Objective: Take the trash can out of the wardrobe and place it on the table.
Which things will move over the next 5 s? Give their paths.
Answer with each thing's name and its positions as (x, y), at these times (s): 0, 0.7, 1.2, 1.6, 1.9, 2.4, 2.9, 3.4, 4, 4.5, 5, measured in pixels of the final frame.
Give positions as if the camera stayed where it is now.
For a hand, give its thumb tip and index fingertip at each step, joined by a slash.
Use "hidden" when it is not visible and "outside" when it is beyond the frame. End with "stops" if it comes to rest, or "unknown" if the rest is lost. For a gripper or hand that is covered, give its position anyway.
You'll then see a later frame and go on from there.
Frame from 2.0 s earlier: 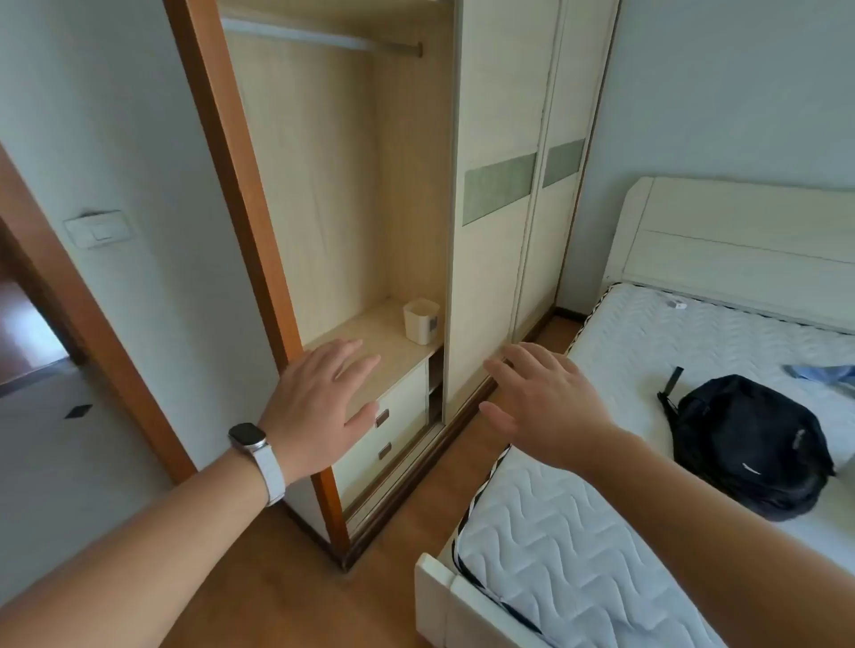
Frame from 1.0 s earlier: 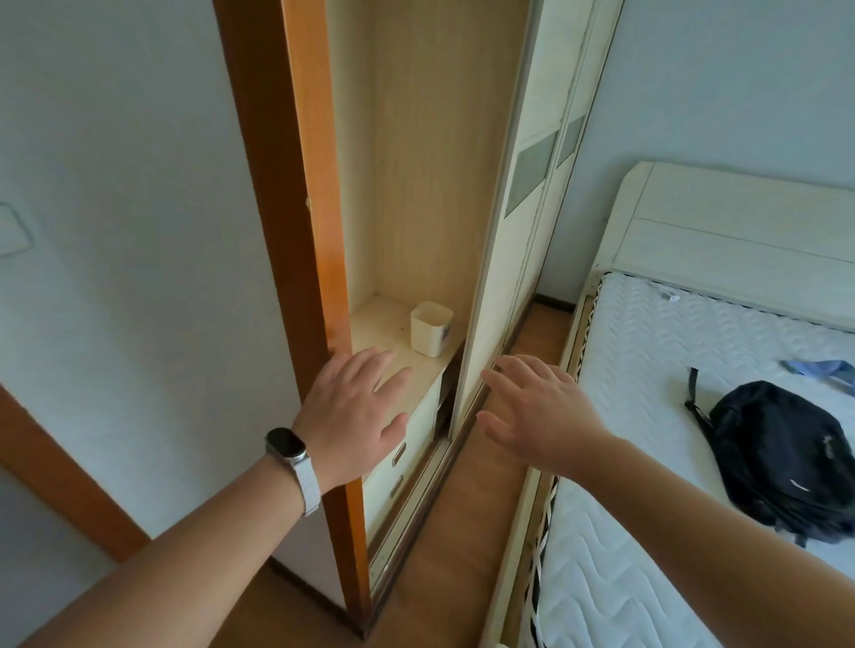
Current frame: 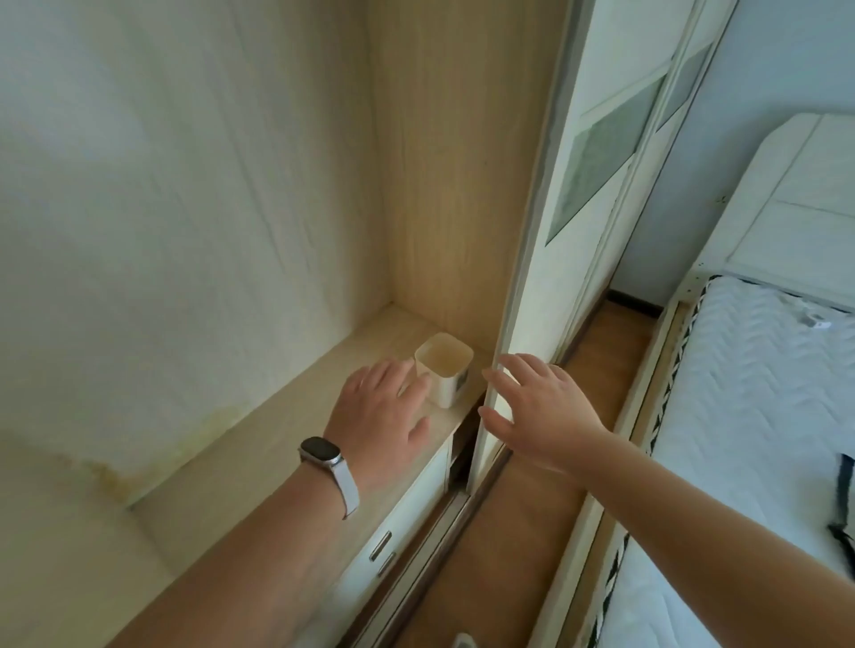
small cream plastic trash can: (444, 367) (444, 367) (444, 367) (444, 367) (447, 365) (429, 355) (400, 319) (373, 291) (349, 327) (324, 547) outside
left hand: (422, 417)/(421, 383) (419, 340)/(411, 327) (401, 343)/(397, 331) (411, 363)/(404, 356) (421, 361)/(414, 356) (415, 360)/(408, 345) (384, 329)/(371, 314) (367, 300)/(341, 285) (362, 340)/(313, 336) (397, 569)/(315, 620) outside
right hand: (482, 404)/(484, 374) (469, 348)/(472, 328) (435, 347)/(449, 324) (447, 367)/(464, 359) (453, 376)/(465, 365) (438, 364)/(447, 348) (417, 320)/(421, 302) (398, 288)/(392, 266) (385, 316)/(361, 295) (361, 487)/(300, 486) outside

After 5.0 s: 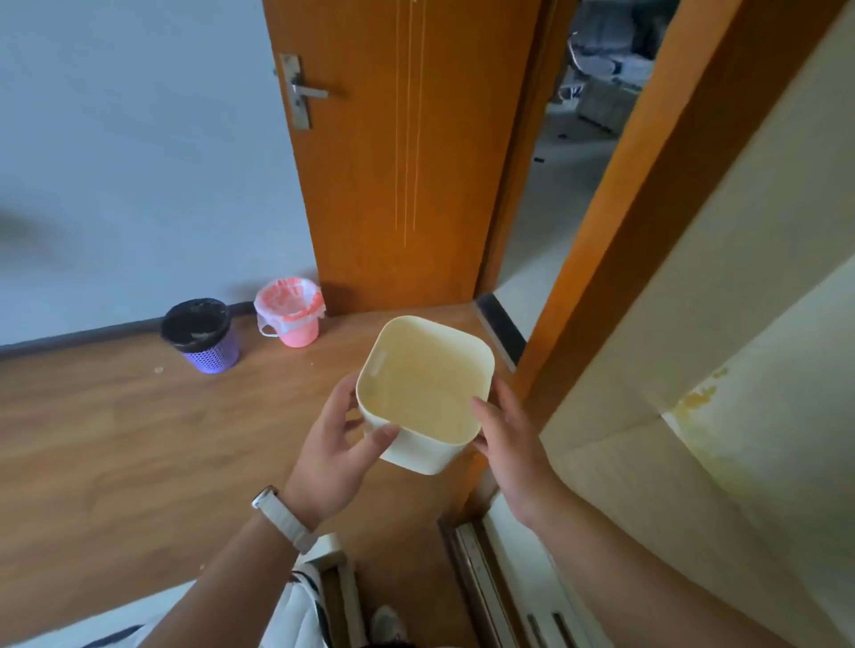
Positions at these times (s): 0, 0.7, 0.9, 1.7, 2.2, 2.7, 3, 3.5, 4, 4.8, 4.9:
small cream plastic trash can: (425, 391) (192, 321) (121, 327) (91, 209) (11, 215) outside outside outside outside outside outside
left hand: (393, 419)/(380, 369) (170, 350)/(139, 322) (102, 352)/(59, 333) (98, 211)/(49, 216) (12, 213)/outside outside outside outside outside outside outside
right hand: (468, 396)/(468, 364) (233, 304)/(219, 285) (167, 305)/(141, 287) (124, 190)/(99, 181) (47, 192)/(18, 181) outside outside outside outside outside outside

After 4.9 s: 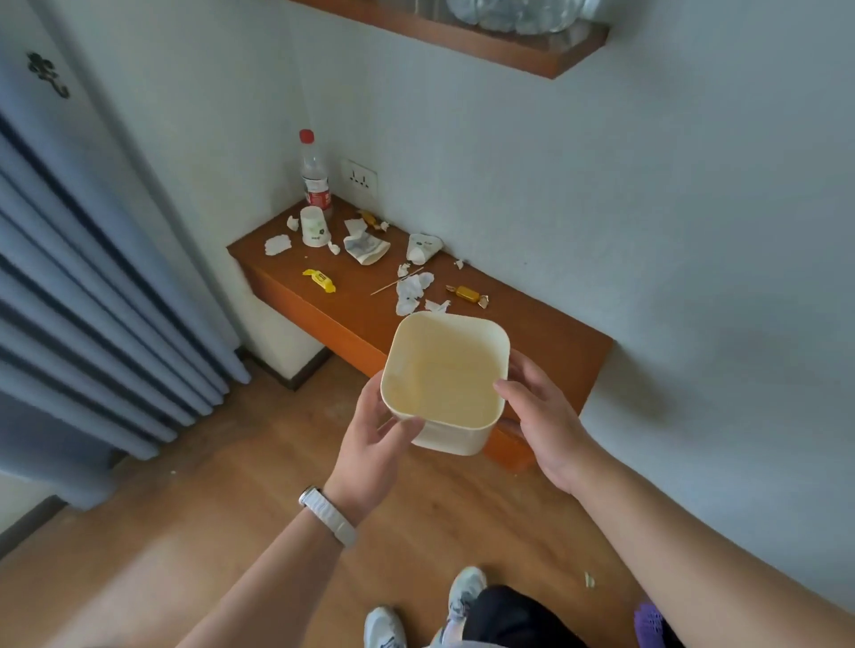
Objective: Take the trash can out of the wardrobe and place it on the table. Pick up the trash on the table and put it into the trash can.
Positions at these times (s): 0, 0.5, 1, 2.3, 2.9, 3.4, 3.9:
small cream plastic trash can: (445, 379) (497, 302) (555, 291) (569, 298) stops
left hand: (424, 412)/(403, 368) (496, 304)/(473, 278) (556, 284)/(540, 264) (555, 287)/(553, 261) (512, 274)/(512, 254) (438, 284)/(433, 263) (338, 275)/(339, 254)
right hand: (496, 379)/(488, 346) (542, 294)/(541, 273) (593, 292)/(601, 267) (612, 289)/(622, 283) (563, 273)/(562, 267) (486, 286)/(484, 281) (393, 288)/(400, 277)

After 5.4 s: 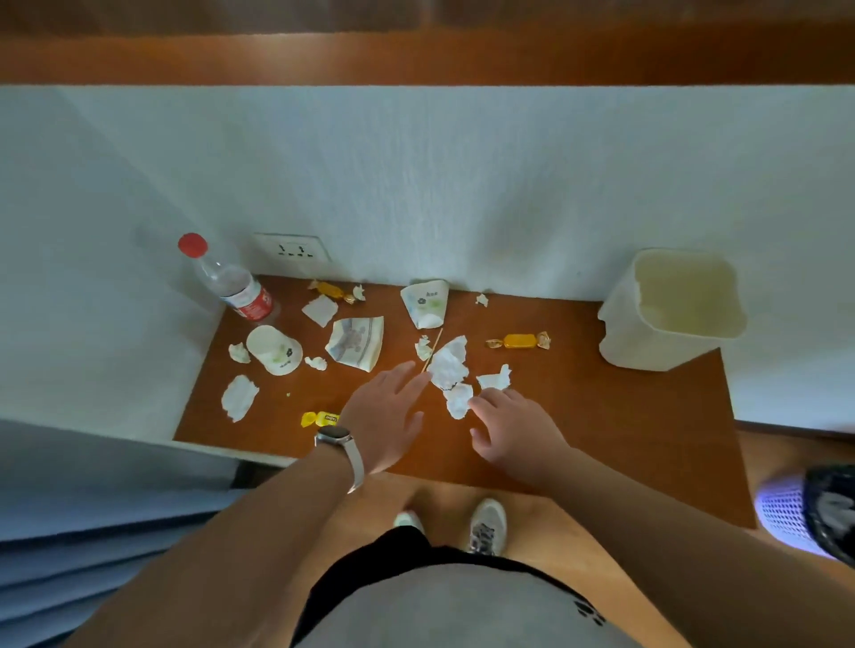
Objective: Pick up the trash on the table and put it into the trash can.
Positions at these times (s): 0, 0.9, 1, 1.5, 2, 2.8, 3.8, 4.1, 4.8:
large white tissue scrap: (450, 358) (458, 355) (456, 362) (461, 373) (502, 324) (685, 280) hidden hidden hidden
rounded white tissue scrap: (458, 399) (453, 413) (454, 418) (470, 417) (545, 367) (729, 305) hidden hidden hidden
left hand: (423, 409)/(426, 368) (440, 378)/(460, 369) (441, 378)/(459, 371) (452, 364)/(462, 364) (488, 317)/(500, 315) (691, 274)/(696, 270) (673, 277)/(669, 263) (644, 298)/(633, 289) (469, 356)/(471, 332)
right hand: (470, 426)/(469, 407) (458, 416)/(455, 400) (459, 420)/(457, 408) (476, 412)/(477, 413) (548, 366)/(546, 363) (746, 303)/(737, 302) (729, 271)/(719, 264) (706, 294)/(693, 279) (538, 353)/(532, 330)

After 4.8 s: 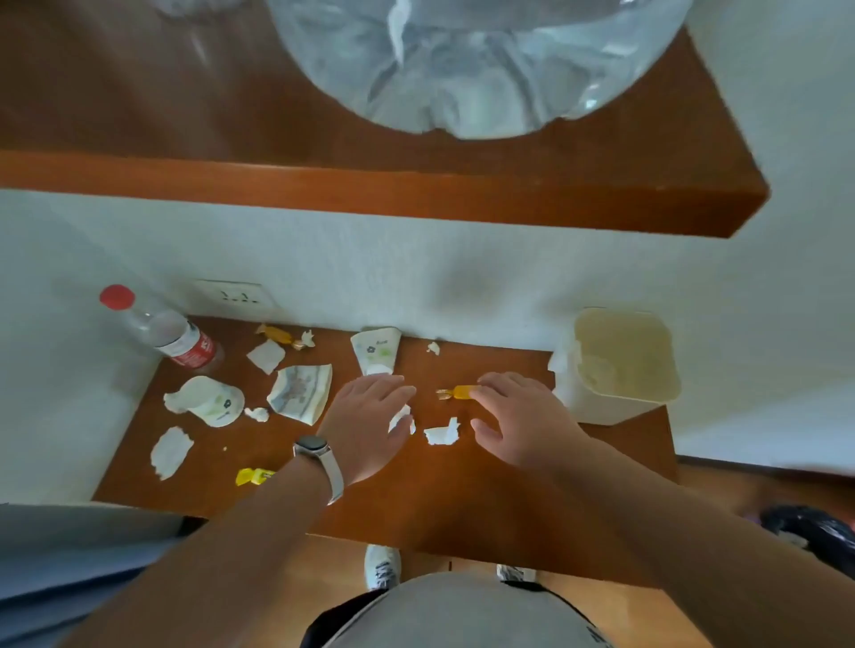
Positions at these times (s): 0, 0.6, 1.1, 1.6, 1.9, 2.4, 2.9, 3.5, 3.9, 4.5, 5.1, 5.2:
small crumpled tissue wad: (374, 396) (374, 396) (371, 406) (360, 406) (391, 391) (546, 360) (601, 345) hidden hidden hidden hidden hidden
twisted white tissue scrap: (442, 433) (442, 433) (436, 443) (464, 454) (500, 419) (642, 377) (671, 350) hidden hidden hidden hidden hidden
left hand: (406, 419)/(409, 393) (352, 415)/(365, 396) (368, 408)/(376, 397) (364, 407)/(367, 399) (393, 394)/(398, 385) (554, 361)/(557, 350) (618, 345)/(611, 330) (611, 355)/(598, 336) (592, 379)/(567, 350) (454, 429)/(442, 394) (295, 472)/(292, 442) (274, 475)/(271, 449)
right hand: (473, 420)/(470, 392) (431, 447)/(436, 424) (435, 444)/(434, 429) (460, 455)/(461, 451) (493, 420)/(494, 413) (641, 383)/(637, 376) (681, 355)/(677, 357) (644, 340)/(632, 325) (617, 369)/(602, 348) (508, 410)/(492, 376) (389, 451)/(390, 421) (383, 449)/(387, 420)

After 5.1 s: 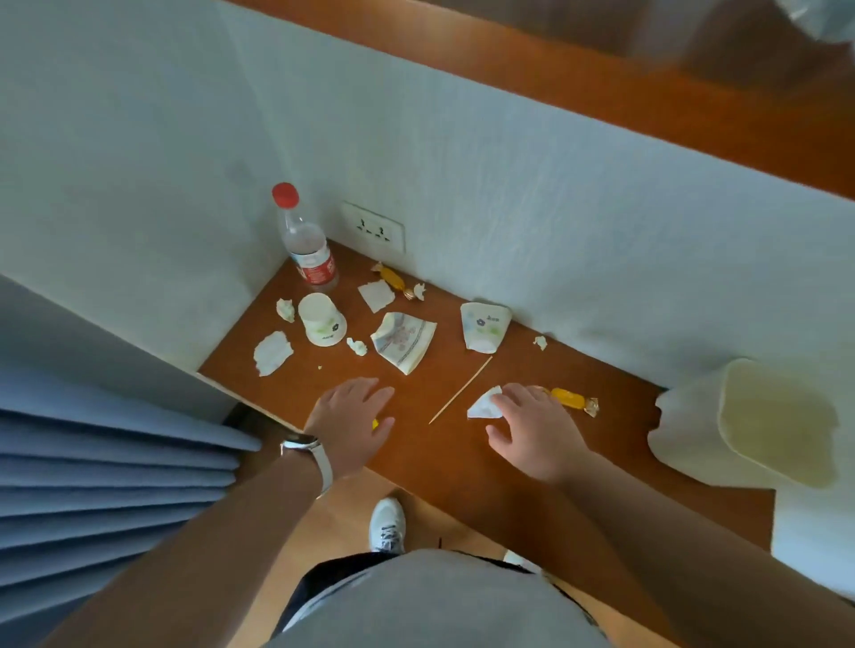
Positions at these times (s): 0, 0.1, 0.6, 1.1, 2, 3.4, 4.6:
triangular white tissue scrap: (486, 405) (486, 405) (479, 413) (481, 428) (662, 410) hidden hidden
bright yellow candy wrapper: (375, 424) (375, 424) (361, 418) (369, 417) (580, 409) (723, 441) (723, 441)
left hand: (393, 412)/(392, 384) (371, 408)/(369, 383) (351, 418)/(357, 398) (361, 418)/(362, 408) (579, 417)/(577, 402) (761, 447)/(760, 412) (467, 412)/(464, 387)
right hand: (486, 426)/(490, 398) (477, 422)/(485, 395) (472, 419)/(478, 395) (480, 427)/(478, 421) (673, 427)/(668, 420) (814, 453)/(797, 419) (568, 419)/(567, 394)

